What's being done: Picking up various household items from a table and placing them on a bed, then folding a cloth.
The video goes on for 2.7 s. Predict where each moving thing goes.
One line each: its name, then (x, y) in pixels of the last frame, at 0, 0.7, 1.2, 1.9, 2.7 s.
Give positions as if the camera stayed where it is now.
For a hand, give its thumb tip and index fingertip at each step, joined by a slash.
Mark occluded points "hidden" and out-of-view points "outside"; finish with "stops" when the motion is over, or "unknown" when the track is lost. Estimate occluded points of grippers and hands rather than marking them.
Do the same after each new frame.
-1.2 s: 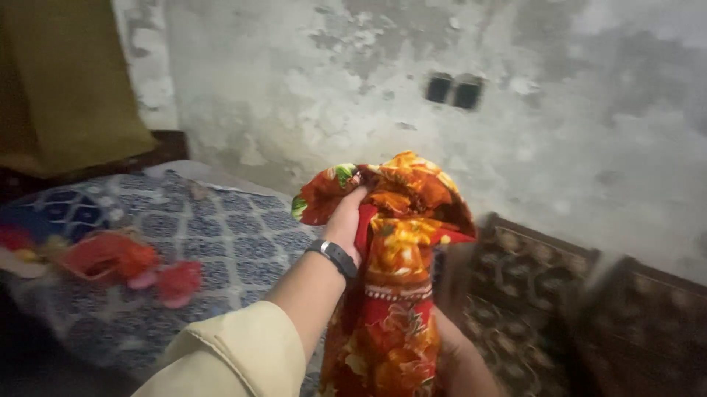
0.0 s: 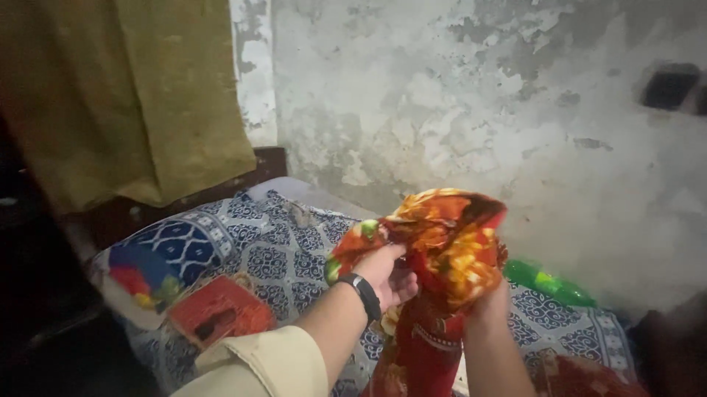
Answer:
red and orange floral cloth: (431, 276) (389, 314) stops
left hand: (402, 246)/(407, 254) (339, 229)/(346, 239) (294, 188)/(301, 198) (278, 206)/(282, 209) (290, 209)/(296, 215)
right hand: (486, 255)/(476, 234) (382, 238)/(382, 242) (313, 195)/(313, 197) (313, 213)/(308, 216) (298, 213)/(297, 212)

